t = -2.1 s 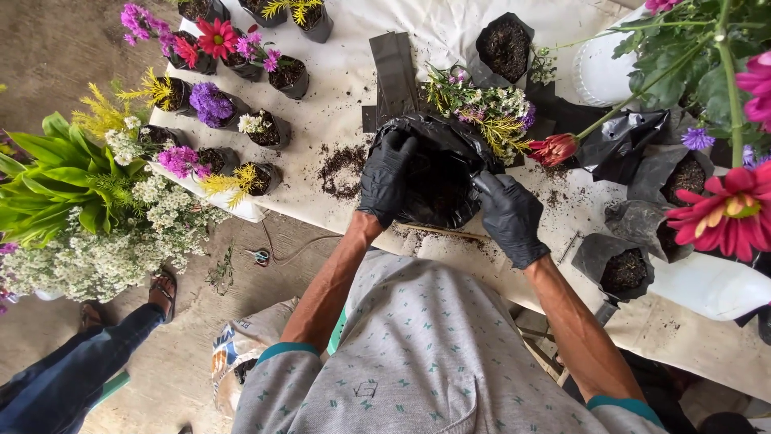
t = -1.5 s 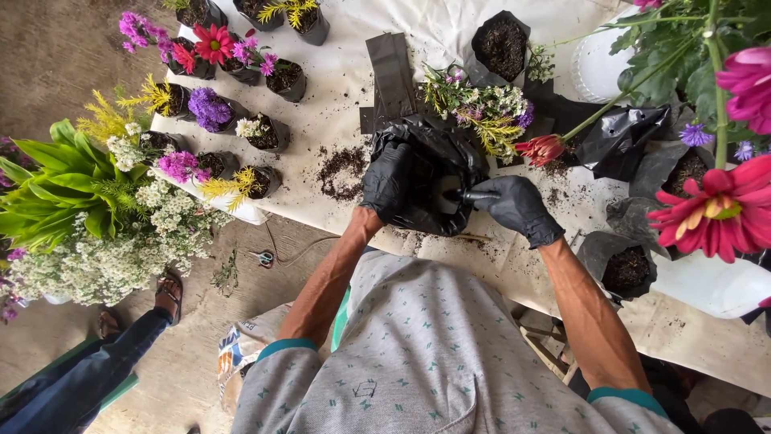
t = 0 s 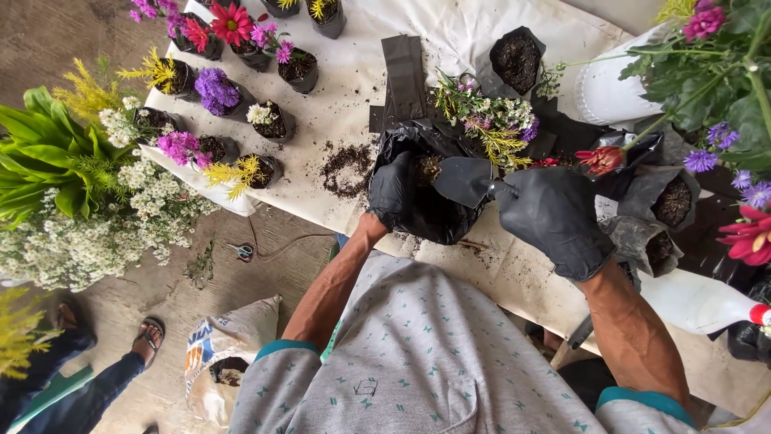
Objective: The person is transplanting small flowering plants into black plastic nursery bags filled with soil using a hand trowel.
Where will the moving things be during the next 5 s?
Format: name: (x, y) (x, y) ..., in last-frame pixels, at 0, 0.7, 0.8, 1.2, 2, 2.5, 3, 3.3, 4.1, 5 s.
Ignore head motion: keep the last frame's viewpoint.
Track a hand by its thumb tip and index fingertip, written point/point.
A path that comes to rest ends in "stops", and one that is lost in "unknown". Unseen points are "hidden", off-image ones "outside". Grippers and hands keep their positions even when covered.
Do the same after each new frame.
black hand trowel: (479, 184) (462, 177) (461, 180) (462, 176) (452, 181) (450, 181) (443, 188) (449, 187) (443, 180) (454, 184)
left hand: (415, 165)/(416, 156) (415, 165)/(410, 157) (413, 163)/(406, 158) (410, 169)/(408, 164) (415, 166)/(409, 163) (411, 165)/(409, 163) (406, 173)/(411, 166) (410, 172)/(410, 156) (414, 164)/(409, 168) (423, 150)/(406, 158)
right hand: (495, 196)/(511, 210) (479, 189)/(492, 199) (479, 191)/(492, 198) (474, 192)/(486, 195) (464, 195)/(476, 198) (475, 187)/(488, 193) (465, 189)/(475, 205) (473, 190)/(484, 207) (450, 199)/(461, 184) (461, 199)/(475, 204)

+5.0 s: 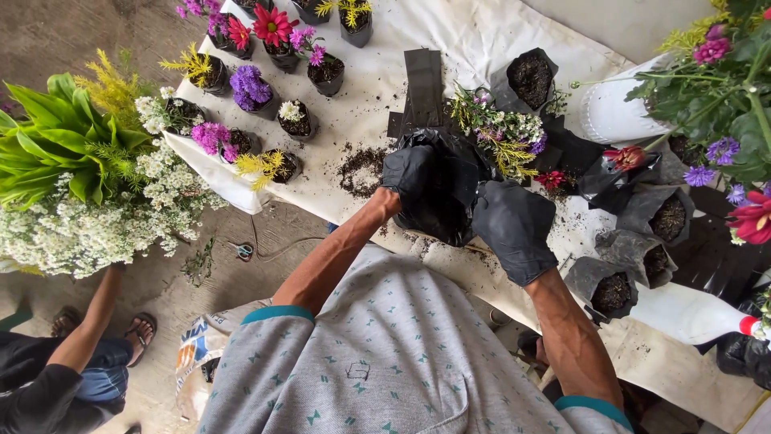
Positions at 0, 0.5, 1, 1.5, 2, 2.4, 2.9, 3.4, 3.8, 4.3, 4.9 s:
black hand trowel: (470, 187) (491, 213) (470, 216) (501, 206) (478, 193) (475, 192) (470, 218) (491, 220) (488, 195) (482, 200) (465, 203)
small black nursery bag: (442, 166) (439, 175) (436, 174) (436, 174) (430, 172) (427, 171) (433, 172) (432, 172) (432, 173) (433, 169) (429, 175)
left hand: (441, 153)/(422, 162) (435, 173)/(424, 168) (423, 173)/(424, 166) (423, 170)/(426, 157) (422, 170)/(424, 155) (422, 168)/(426, 154) (423, 167)/(425, 152) (418, 168)/(421, 154) (420, 167)/(423, 153) (429, 167)/(429, 159) (414, 168)/(421, 158)
right hand: (476, 201)/(489, 206) (497, 227)/(501, 212) (489, 223)/(491, 212) (523, 224)/(529, 210) (499, 208)/(499, 198) (493, 213)/(494, 202) (486, 228)/(488, 215) (513, 237)/(517, 226) (506, 219)/(512, 210) (506, 224)/(509, 218) (469, 209)/(476, 201)

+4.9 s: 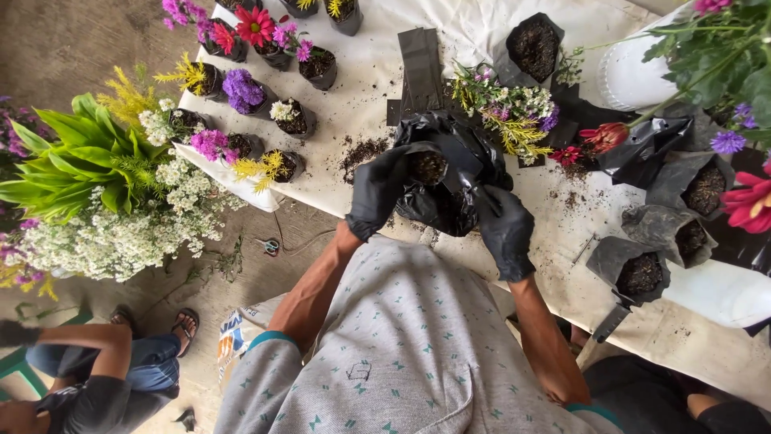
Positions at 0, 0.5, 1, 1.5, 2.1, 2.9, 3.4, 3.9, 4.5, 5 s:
small black nursery bag: (425, 166) (361, 190) (351, 179) stops
thin wooden stick: (483, 236) (483, 236) (483, 236) (483, 236) (483, 236) (483, 236) (478, 236) (472, 237) (445, 252) (389, 170)
left hand: (408, 160)/(416, 149) (343, 185)/(348, 179) (345, 177)/(342, 161) (348, 176)/(345, 166) (345, 180)/(344, 173) (352, 173)/(348, 178) (365, 170)/(353, 159) (364, 169)/(355, 159) (359, 174)/(351, 161) (348, 170)/(346, 159)
right hand: (473, 198)/(480, 188) (369, 186)/(379, 181) (356, 177)/(364, 184) (359, 177)/(368, 185) (365, 171)/(370, 177) (367, 173)/(371, 172) (463, 184)/(464, 184) (453, 237)/(455, 231) (446, 262)/(446, 256) (362, 171)/(360, 167)

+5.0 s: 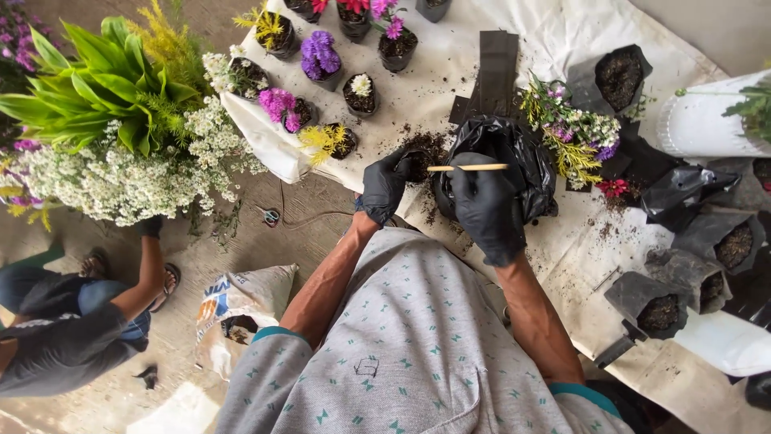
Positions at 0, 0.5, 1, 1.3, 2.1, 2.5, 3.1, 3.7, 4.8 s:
thin wooden stick: (467, 168) (413, 171) (420, 164) (420, 168) (422, 167) (422, 162) (429, 164) (420, 166) (430, 168)
right hand: (455, 164)/(455, 160) (412, 169)/(410, 163) (421, 162)/(418, 158) (420, 164)/(418, 161) (422, 163)/(422, 161) (421, 159)/(420, 154) (426, 161)/(424, 157) (416, 163)/(415, 161) (425, 164)/(424, 160)

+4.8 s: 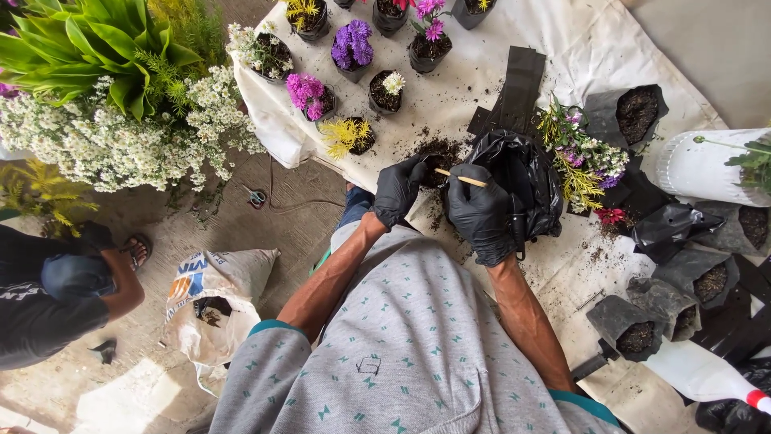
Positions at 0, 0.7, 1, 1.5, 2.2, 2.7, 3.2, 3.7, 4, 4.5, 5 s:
thin wooden stick: (460, 178) (460, 176) (453, 176) (455, 177) (586, 253) (557, 259) stops
small red flower cutting: (611, 217) (611, 217) (611, 217) (611, 217) (611, 217) (605, 214) (636, 244) (500, 256) (494, 248) (486, 241) (464, 225)
left hand: (425, 162)/(425, 155) (426, 163)/(424, 156) (426, 162)/(426, 154) (427, 161)/(425, 154) (423, 169)/(411, 166) (432, 185)/(418, 178) (421, 184)/(415, 180) (509, 253)/(513, 237) (494, 239)/(493, 224) (479, 236)/(482, 231) (464, 230)/(461, 222)
right hand: (451, 172)/(452, 168) (452, 172)/(452, 169) (446, 171)/(445, 170) (446, 171)/(447, 168) (582, 247)/(591, 244) (616, 217)/(617, 211) (644, 248)/(649, 243) (502, 253)/(503, 243) (494, 258)/(505, 236) (485, 245)/(490, 239) (462, 231)/(465, 228)

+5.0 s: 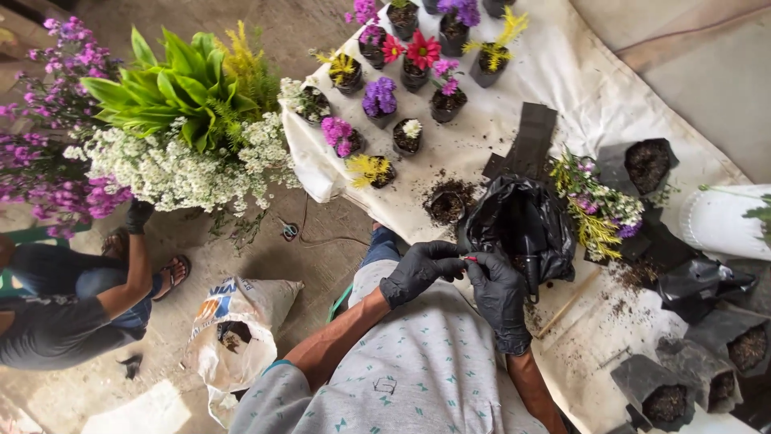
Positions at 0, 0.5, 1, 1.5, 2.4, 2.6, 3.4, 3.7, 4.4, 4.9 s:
small red flower cutting: (469, 258) (270, 60) (317, 52) hidden hidden hidden hidden hidden hidden hidden
bunch of white and yellow flower cuttings: (595, 206) (595, 206) (595, 206) (587, 193) (595, 208) (624, 218) (591, 214) stops
purple flower sprig: (628, 228) (628, 228) (628, 228) hidden hidden (674, 217) (632, 229) (641, 224) stops
left hand: (466, 261)/(465, 254) (269, 61)/(277, 60) (250, 88)/(251, 77) (300, 140)/(311, 130) (403, 166)/(408, 163) (407, 178)/(412, 175) (422, 197)/(427, 195) (429, 206)/(431, 202) (429, 223)/(428, 217) (436, 222)/(434, 215)
right hand: (465, 262)/(468, 259) (439, 250)/(440, 236) (496, 237)/(497, 227) (590, 220)/(628, 205) (617, 234)/(622, 217) (658, 243)/(671, 226) (635, 257)/(637, 249) (656, 231)/(663, 224) (645, 230)/(652, 223) (677, 238)/(678, 236)

